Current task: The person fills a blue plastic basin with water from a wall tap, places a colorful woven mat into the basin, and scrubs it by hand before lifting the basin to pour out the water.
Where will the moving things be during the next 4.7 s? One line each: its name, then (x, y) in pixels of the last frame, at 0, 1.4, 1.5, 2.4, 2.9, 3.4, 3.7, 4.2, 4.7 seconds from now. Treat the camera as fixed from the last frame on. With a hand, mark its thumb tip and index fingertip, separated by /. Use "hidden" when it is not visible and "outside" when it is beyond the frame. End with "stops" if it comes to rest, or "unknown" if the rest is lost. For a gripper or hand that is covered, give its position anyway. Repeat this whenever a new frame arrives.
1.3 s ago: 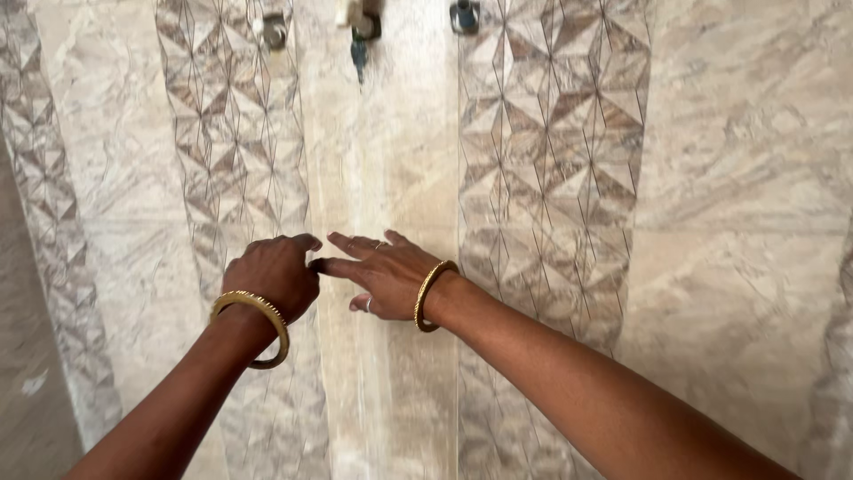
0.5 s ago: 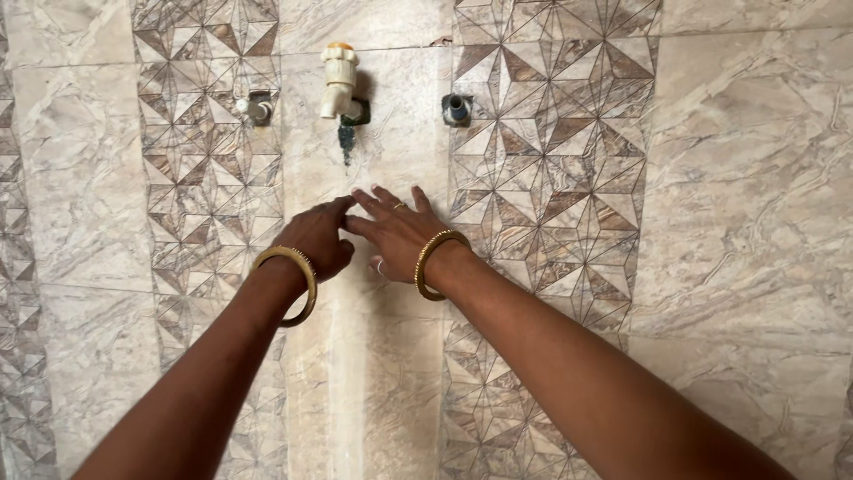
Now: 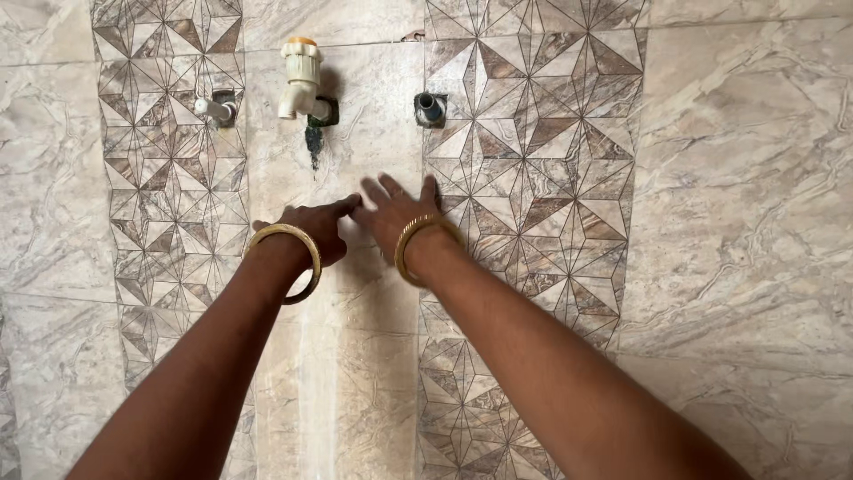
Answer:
cream tap knob with orange cap: (301, 51) (301, 51) (301, 51) (301, 51) (312, 31) stops
left hand: (324, 247)/(357, 200) (323, 112)/(324, 65) (310, 110)/(312, 65) (327, 58)/(286, 34) (344, 47)/(311, 48) (353, 45)/(310, 36) (325, 57)/(311, 52) (327, 59)/(317, 59) (346, 55)/(347, 45)
right hand: (407, 252)/(352, 209) (389, 238)/(348, 145) (371, 216)/(344, 140) (351, 148)/(329, 74) (356, 139)/(321, 77) (358, 134)/(319, 77) (348, 131)/(318, 78) (366, 137)/(320, 77) (358, 140)/(322, 78)

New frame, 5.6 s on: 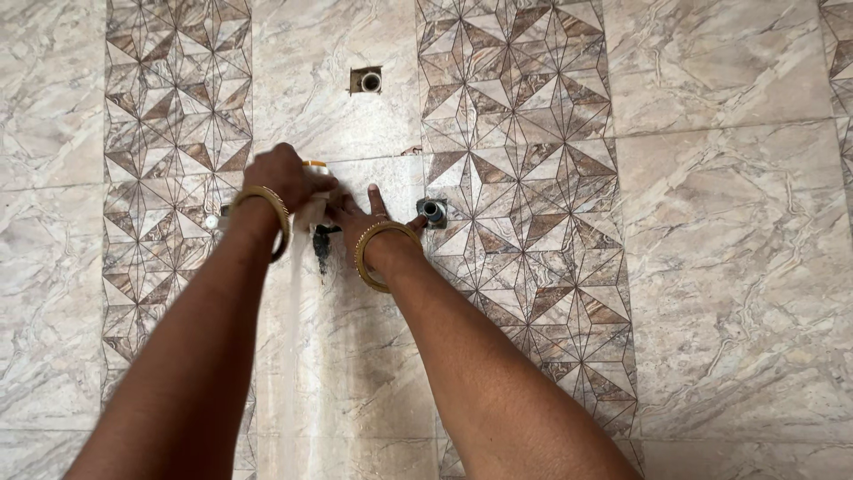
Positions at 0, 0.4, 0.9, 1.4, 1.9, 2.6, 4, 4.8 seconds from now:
cream tap knob with orange cap: (313, 172) (311, 170) (313, 168) (312, 167) (313, 168) (317, 176) (349, 168) (349, 168)
left hand: (332, 185)/(291, 177) (330, 186)/(303, 183) (332, 182)/(300, 190) (329, 180)/(308, 182) (331, 177)/(326, 187) (328, 192)/(314, 181) (242, 353)/(211, 340) outside
right hand: (356, 260)/(323, 201) (356, 259)/(322, 198) (363, 254)/(322, 200) (366, 252)/(320, 203) (372, 254)/(322, 209) (366, 254)/(322, 209) (401, 475)/(363, 442) outside

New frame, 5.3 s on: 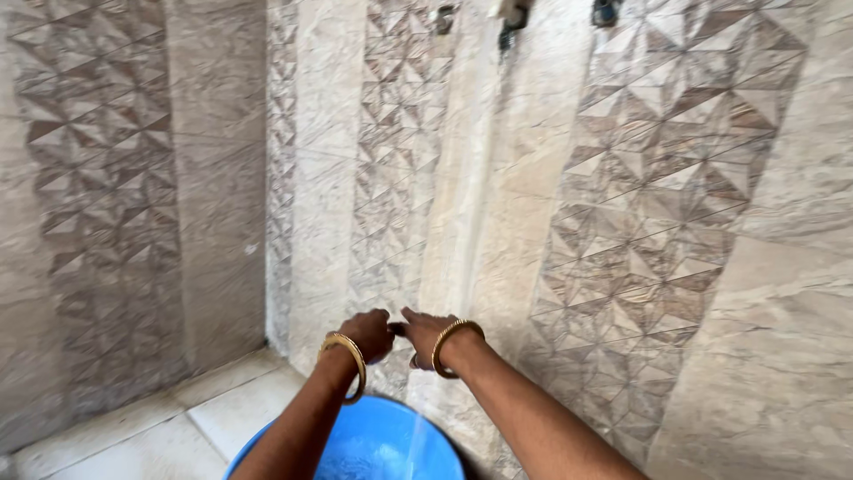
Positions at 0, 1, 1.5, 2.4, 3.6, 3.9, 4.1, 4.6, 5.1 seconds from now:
blue plastic basin: (360, 447) (360, 447) (360, 447) (360, 447) (360, 447) outside outside outside outside
left hand: (389, 333)/(384, 330) (296, 466)/(312, 451) (271, 477)/(291, 453) outside outside outside outside outside outside
right hand: (418, 365)/(391, 327) outside/(301, 458) outside/(274, 467) outside outside outside outside outside outside/(277, 459)

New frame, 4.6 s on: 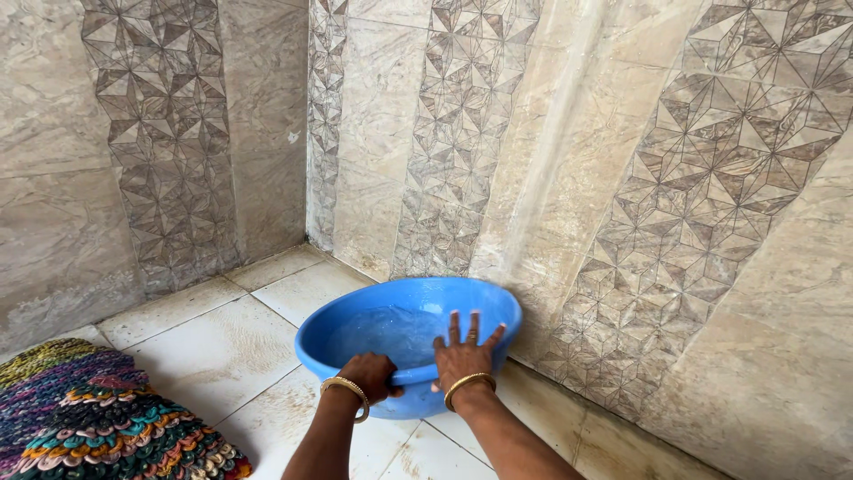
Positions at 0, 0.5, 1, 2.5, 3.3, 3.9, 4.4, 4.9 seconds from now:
blue plastic basin: (408, 344) (364, 325) (342, 326) (431, 343) (421, 372) (450, 387) (461, 377) (453, 373)
left hand: (400, 394)/(393, 386) (372, 383)/(358, 375) (363, 382)/(342, 383) (415, 357)/(418, 360) (427, 377)/(417, 369) (445, 410)/(441, 392) (435, 460)/(433, 447) (424, 449)/(418, 438)
right hand: (436, 390)/(442, 341) (397, 348)/(400, 314) (381, 319)/(384, 321) (403, 301)/(395, 283) (462, 339)/(456, 319) (492, 396)/(490, 376) (490, 457)/(488, 441) (472, 452)/(473, 441)

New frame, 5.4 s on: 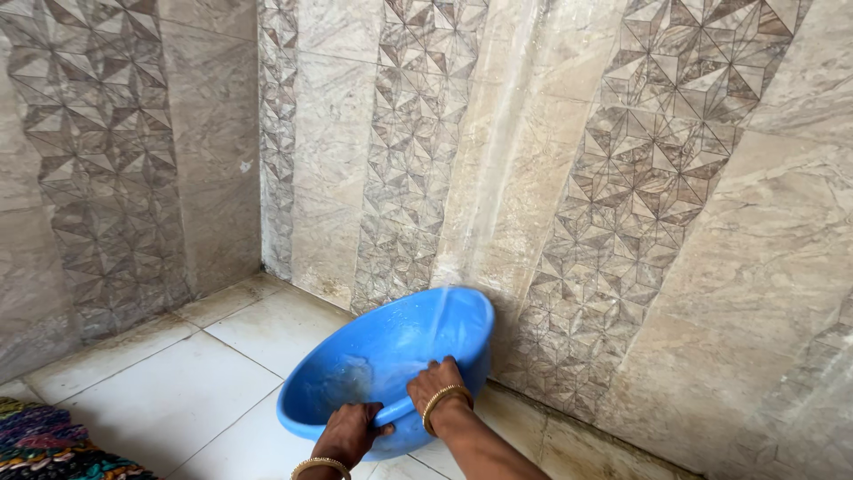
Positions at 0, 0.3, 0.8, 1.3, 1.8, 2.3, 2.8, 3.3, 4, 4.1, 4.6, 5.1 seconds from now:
blue plastic basin: (389, 371) (382, 348) (388, 302) (397, 294) (407, 302) (384, 349) (406, 380) stops
left hand: (391, 429)/(382, 426) (392, 396)/(377, 398) (397, 358)/(386, 355) (399, 354)/(397, 348) (409, 355)/(409, 344) (414, 391)/(397, 386) (421, 428)/(413, 422) (411, 440)/(403, 436) (383, 479)/(398, 433) outside/(398, 433) (388, 476)/(394, 409) (384, 432)/(387, 415)
right hand: (423, 396)/(425, 398) (393, 355)/(397, 350) (379, 323)/(381, 310) (378, 314)/(381, 302) (381, 313)/(382, 303) (427, 358)/(428, 349) (454, 411)/(453, 402) (446, 426)/(446, 423) (448, 458)/(434, 434) (441, 462)/(430, 429) (434, 465)/(430, 424) (440, 442)/(439, 428)

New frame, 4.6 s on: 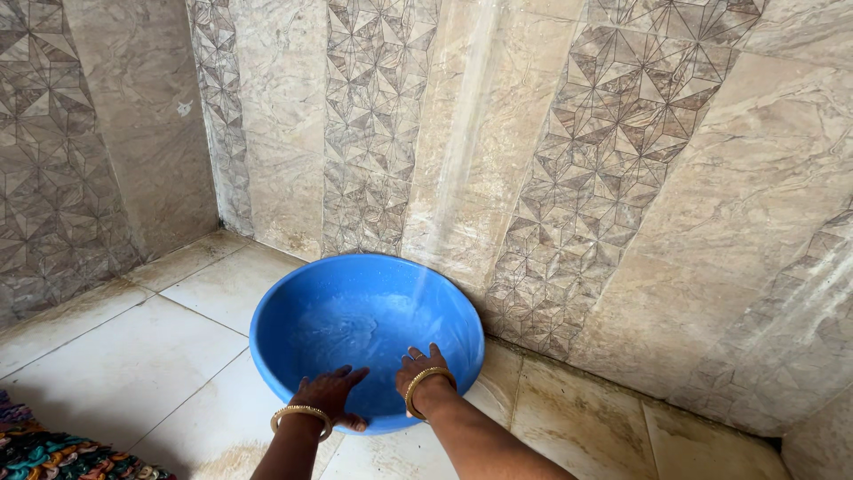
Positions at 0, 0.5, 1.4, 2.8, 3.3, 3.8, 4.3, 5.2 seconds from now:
left hand: (362, 434)/(366, 367) (355, 392)/(358, 374) (392, 354)/(404, 318) (416, 297)/(400, 304) (330, 311)/(335, 317) (187, 337)/(196, 312) (26, 416)/(32, 384) outside
right hand: (410, 419)/(405, 378) (415, 396)/(414, 382) (417, 342)/(409, 334) (443, 327)/(457, 324) (357, 334)/(346, 317) (233, 357)/(211, 330) (102, 426)/(59, 409) outside

